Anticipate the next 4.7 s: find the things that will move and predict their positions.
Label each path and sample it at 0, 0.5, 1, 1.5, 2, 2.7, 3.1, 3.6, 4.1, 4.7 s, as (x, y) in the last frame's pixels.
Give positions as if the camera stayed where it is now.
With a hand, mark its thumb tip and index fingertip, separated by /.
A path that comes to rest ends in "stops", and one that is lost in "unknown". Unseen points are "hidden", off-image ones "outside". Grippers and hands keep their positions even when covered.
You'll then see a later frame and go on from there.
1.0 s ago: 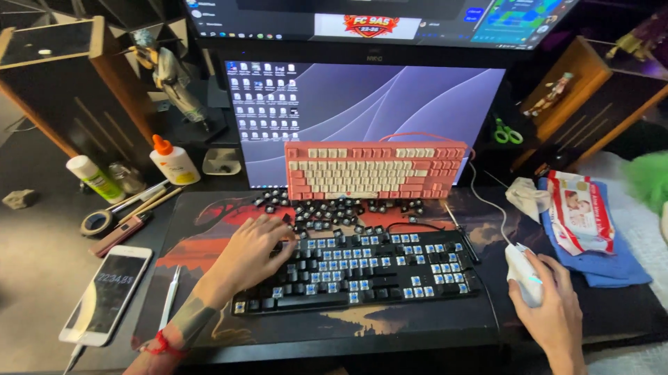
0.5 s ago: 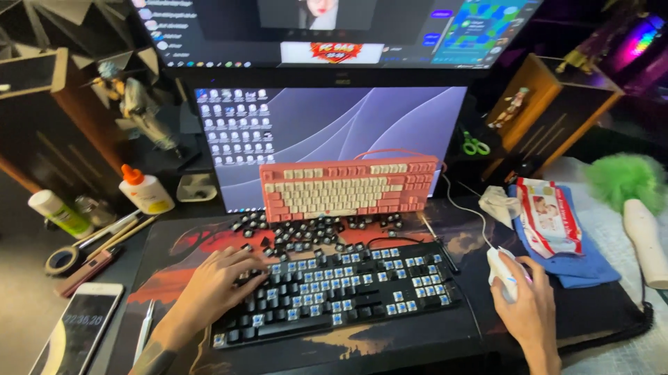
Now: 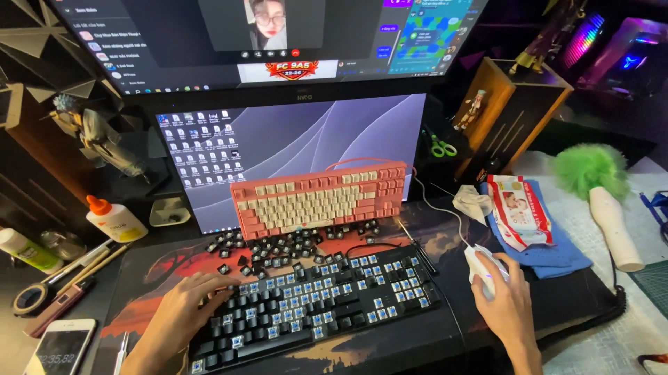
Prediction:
white computer mouse: (485, 270) (490, 273) (490, 273) (488, 275) (481, 277) (487, 291) stops
left hand: (229, 295)/(239, 284) (227, 294)/(236, 289) (230, 294)/(239, 290) (231, 293)/(238, 289) (238, 290)/(245, 279) (298, 247)/(277, 216) (299, 247)/(280, 218) (297, 248)/(281, 218) (299, 255)/(276, 230) (300, 255)/(280, 220)
right hand: (475, 283)/(477, 257) (482, 284)/(482, 259) (480, 284)/(482, 261) (479, 286)/(479, 259) (475, 289)/(472, 263) (365, 258)/(358, 232) (324, 245)/(321, 217) (322, 236)/(320, 217) (316, 242)/(317, 233) (330, 246)/(325, 222)

